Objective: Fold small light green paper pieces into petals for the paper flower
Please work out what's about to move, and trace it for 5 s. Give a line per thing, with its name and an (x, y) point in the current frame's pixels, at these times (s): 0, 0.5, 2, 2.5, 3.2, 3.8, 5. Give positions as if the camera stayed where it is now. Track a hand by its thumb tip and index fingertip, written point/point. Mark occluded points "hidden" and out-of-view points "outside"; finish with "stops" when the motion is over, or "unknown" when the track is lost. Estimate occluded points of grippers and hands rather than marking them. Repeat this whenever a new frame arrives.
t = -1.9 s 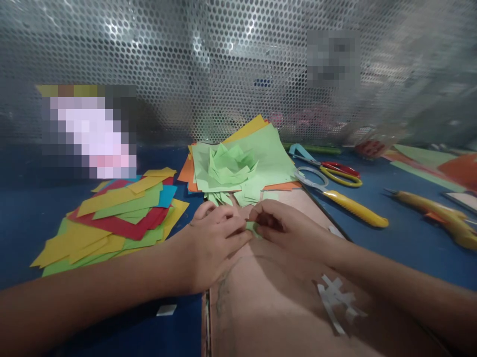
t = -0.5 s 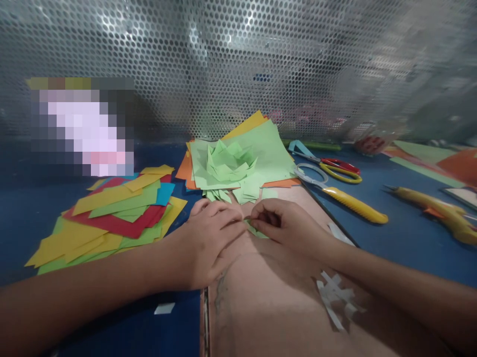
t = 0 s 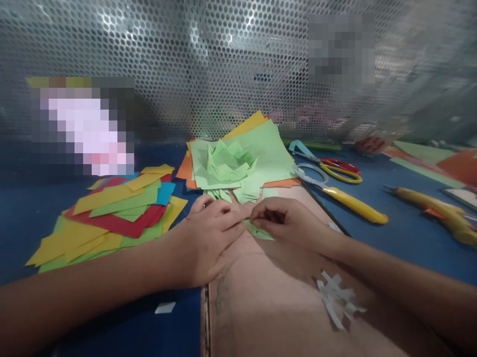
left hand: (235, 247)/(250, 232) (234, 247)/(251, 233) (234, 245)/(251, 231) (235, 247)/(253, 234) (238, 250)/(252, 236) (237, 255)/(256, 244) (235, 254)/(261, 243)
right hand: (256, 221)/(255, 224) (258, 222)/(250, 228) (263, 224)/(253, 230) (266, 225)/(250, 226) (262, 232)/(256, 229) (266, 223)/(254, 230) (265, 228)/(261, 230)

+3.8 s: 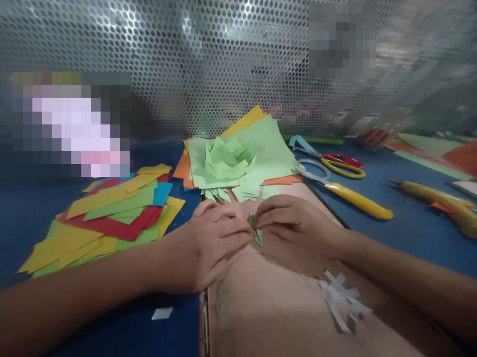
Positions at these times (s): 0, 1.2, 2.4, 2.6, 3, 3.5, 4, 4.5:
small light green folded paper petal: (255, 230) (253, 227) (258, 235) (260, 237) (260, 239) (260, 234) (259, 233) (254, 229)
left hand: (236, 257)/(256, 245) (235, 255)/(261, 243) (236, 265)/(262, 253) (235, 264)/(263, 251) (236, 263)/(263, 253) (238, 262)/(265, 252) (236, 259)/(266, 249) (238, 251)/(256, 243)
right hand: (267, 222)/(253, 230) (265, 228)/(262, 230) (265, 229)/(262, 234) (263, 229)/(259, 231) (262, 228)/(259, 231) (259, 222)/(255, 222) (262, 222)/(257, 225) (265, 235)/(260, 234)

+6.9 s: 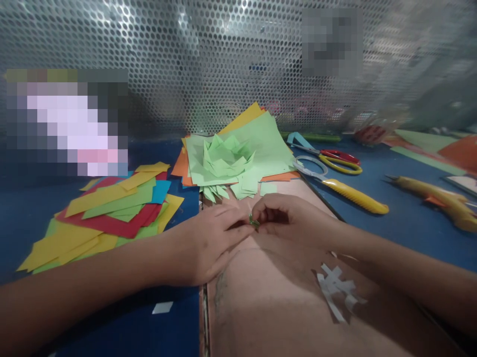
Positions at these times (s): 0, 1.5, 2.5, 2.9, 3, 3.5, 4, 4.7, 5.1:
left hand: (240, 249)/(256, 232) (234, 245)/(252, 225) (233, 247)/(249, 248) (230, 247)/(252, 243) (229, 246)/(251, 242) (228, 246)/(254, 243) (232, 246)/(255, 241) (227, 248)/(254, 244) (230, 247)/(257, 241)
right hand: (263, 228)/(258, 225) (269, 234)/(257, 242) (266, 231)/(257, 236) (267, 230)/(257, 235) (265, 229)/(258, 235) (261, 227)/(257, 233) (257, 223)/(257, 231) (261, 222)/(258, 228) (261, 223)/(259, 228)

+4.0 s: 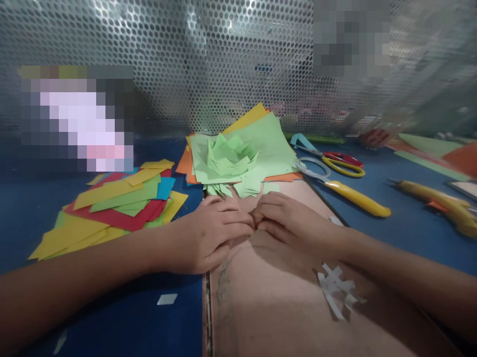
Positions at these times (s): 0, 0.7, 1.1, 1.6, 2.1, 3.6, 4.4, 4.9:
left hand: (234, 243)/(257, 239) (229, 244)/(256, 241) (233, 244)/(259, 238) (234, 247)/(255, 245) (236, 251)/(258, 246) (241, 252)/(258, 239) (238, 254)/(257, 241) (240, 256)/(259, 242)
right hand: (260, 221)/(259, 230) (263, 221)/(260, 227) (263, 221)/(261, 226) (263, 222)/(262, 227) (267, 219)/(259, 212) (268, 227)/(261, 229) (263, 227)/(257, 231) (263, 227)/(256, 231)

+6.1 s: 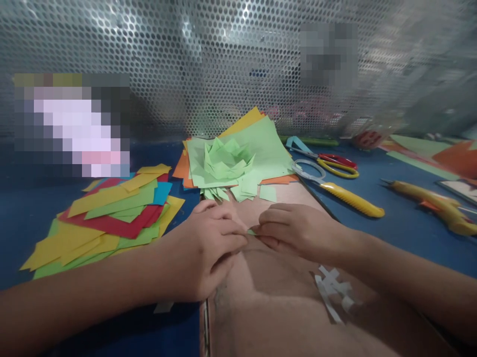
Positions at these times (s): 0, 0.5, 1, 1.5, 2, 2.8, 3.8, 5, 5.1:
small light green folded paper petal: (251, 232) (244, 230) (254, 206) (253, 207) (255, 211) (249, 227) (215, 194) stops
left hand: (234, 254)/(254, 249) (234, 235)/(239, 230) (254, 223)/(242, 218) (255, 224)/(240, 221) (253, 229)/(242, 228) (242, 230)/(235, 236) (205, 193)/(217, 195) (209, 201)/(223, 192) (209, 201)/(223, 194)
right hand: (261, 235)/(259, 237) (254, 224)/(249, 231) (251, 218)/(257, 222) (251, 216)/(258, 226) (249, 222)/(257, 228) (245, 220)/(251, 225) (227, 188)/(228, 192) (232, 198)/(228, 201) (230, 199)/(226, 201)

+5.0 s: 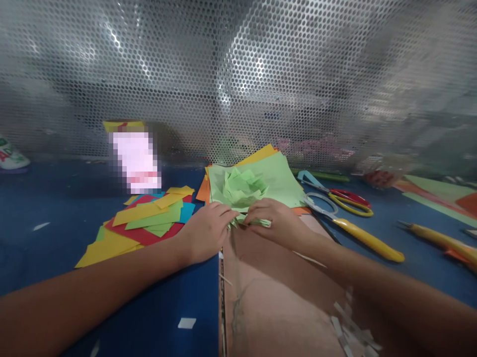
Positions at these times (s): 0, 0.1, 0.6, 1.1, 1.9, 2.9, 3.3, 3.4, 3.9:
small light green paper square: hidden hidden hidden hidden hidden (281, 224) (277, 232) (274, 232) (281, 235)
left hand: (229, 224)/(241, 218) (229, 225)/(241, 220) (226, 226)/(241, 220) (225, 228)/(244, 222) (225, 228)/(242, 223) (255, 288)/(280, 278) (253, 290)/(275, 273) (253, 295)/(277, 280) (252, 281)/(275, 268)
right hand: (250, 224)/(245, 227) (247, 225)/(243, 226) (247, 223)/(242, 217) (258, 214)/(253, 215) (259, 218)/(250, 219) (290, 231)/(281, 219) (283, 241)/(274, 236) (282, 241)/(273, 233) (284, 238)/(282, 235)

